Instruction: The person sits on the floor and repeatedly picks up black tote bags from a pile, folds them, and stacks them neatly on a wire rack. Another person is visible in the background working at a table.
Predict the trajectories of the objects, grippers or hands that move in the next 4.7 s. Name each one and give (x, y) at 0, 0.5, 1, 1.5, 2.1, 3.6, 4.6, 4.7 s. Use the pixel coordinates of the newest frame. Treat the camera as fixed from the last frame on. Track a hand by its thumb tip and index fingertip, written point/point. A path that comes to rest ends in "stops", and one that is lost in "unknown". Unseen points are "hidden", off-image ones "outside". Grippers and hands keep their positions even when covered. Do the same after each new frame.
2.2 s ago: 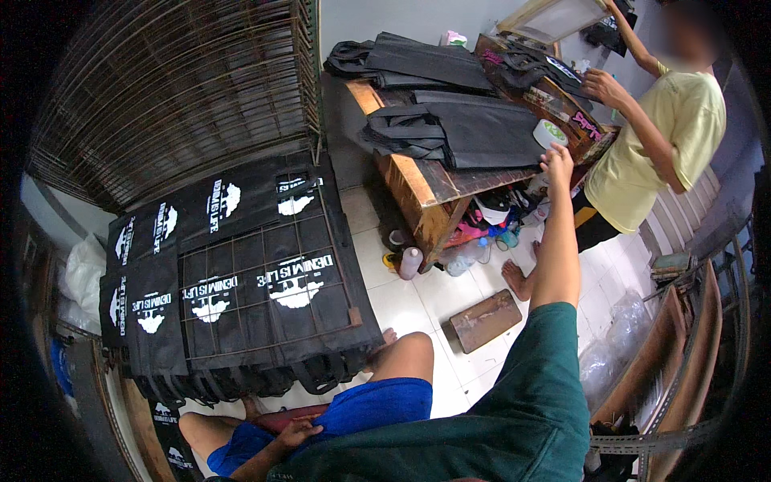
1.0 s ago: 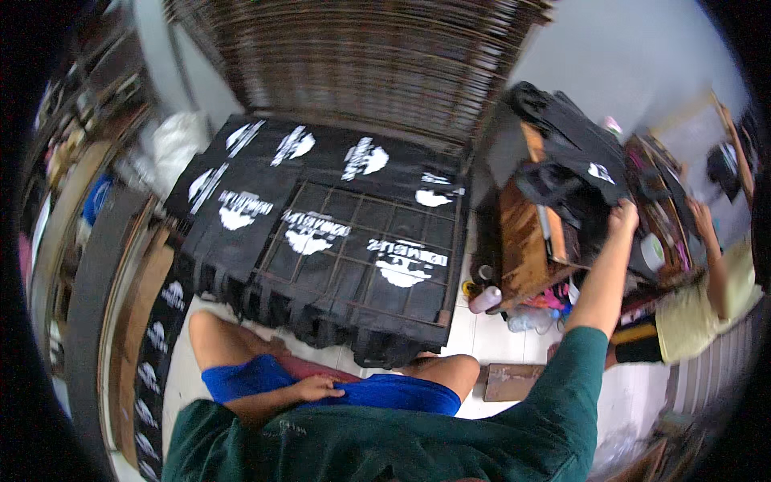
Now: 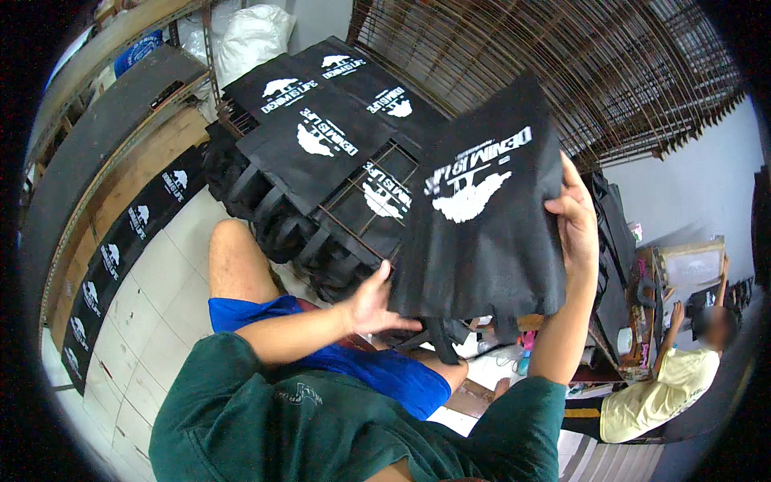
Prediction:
black tote bag with white print: (482, 207) (393, 187) (381, 197) (378, 199) (380, 201) stops
left hand: (384, 261)/(424, 282) (334, 202)/(334, 185) (328, 206)/(326, 185) (320, 205)/(320, 191) (316, 204)/(318, 192) (310, 204)/(312, 187) (348, 369)/(345, 359) (349, 369)/(345, 360)
right hand: (550, 209)/(543, 150) (429, 243)/(450, 226) (418, 252)/(438, 239) (415, 253)/(435, 242) (416, 251)/(435, 241) (440, 270)/(452, 263) (411, 444)/(416, 393) (413, 444)/(417, 393)

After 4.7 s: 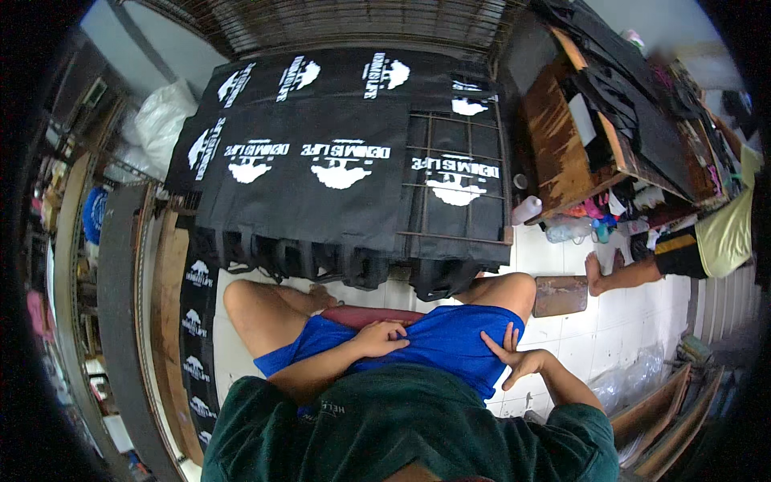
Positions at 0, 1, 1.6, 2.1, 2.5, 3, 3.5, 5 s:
left hand: (407, 345)/(403, 336) (413, 334)/(405, 330) (416, 334)/(408, 330) (415, 335)/(407, 332) (414, 335)/(406, 331) (413, 334)/(404, 331) (407, 334)/(400, 331) (505, 215)/(546, 238)
right hand: (501, 394)/(487, 336) (482, 362)/(494, 334) (480, 359)/(494, 332) (480, 360)/(492, 333) (478, 360)/(492, 333) (478, 360)/(491, 333) (472, 357)/(487, 331) (652, 68)/(643, 18)

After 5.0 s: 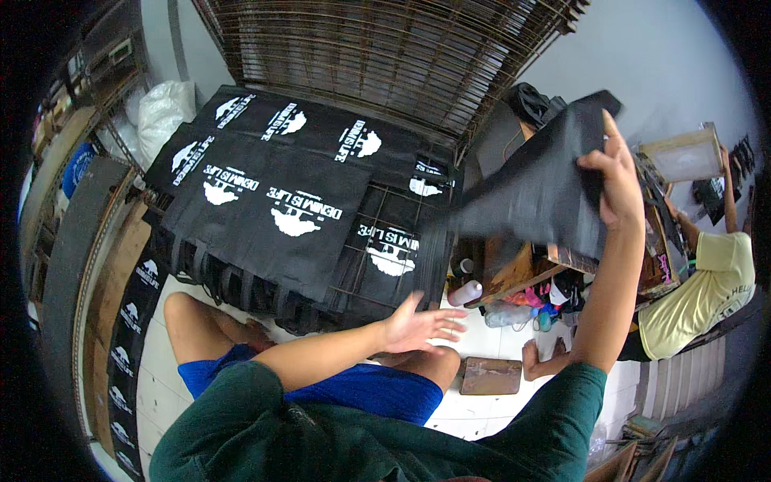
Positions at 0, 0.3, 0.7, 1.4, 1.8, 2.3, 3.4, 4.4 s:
black tote bag with white print: (548, 187) (468, 238) (441, 165) (425, 183) stops
left hand: (426, 288)/(465, 316) (361, 313)/(454, 341) (384, 221)/(388, 203) (384, 198)/(378, 185) (376, 198)/(374, 191) (353, 248)/(348, 233) (337, 383)/(325, 378) (314, 381)/(302, 381)
right hand: (583, 161)/(591, 114) (506, 194)/(486, 123) (501, 210)/(508, 177) (464, 212)/(469, 200) (463, 210)/(468, 199) (478, 224)/(492, 217) (327, 364)/(326, 351) (636, 274)/(623, 272)

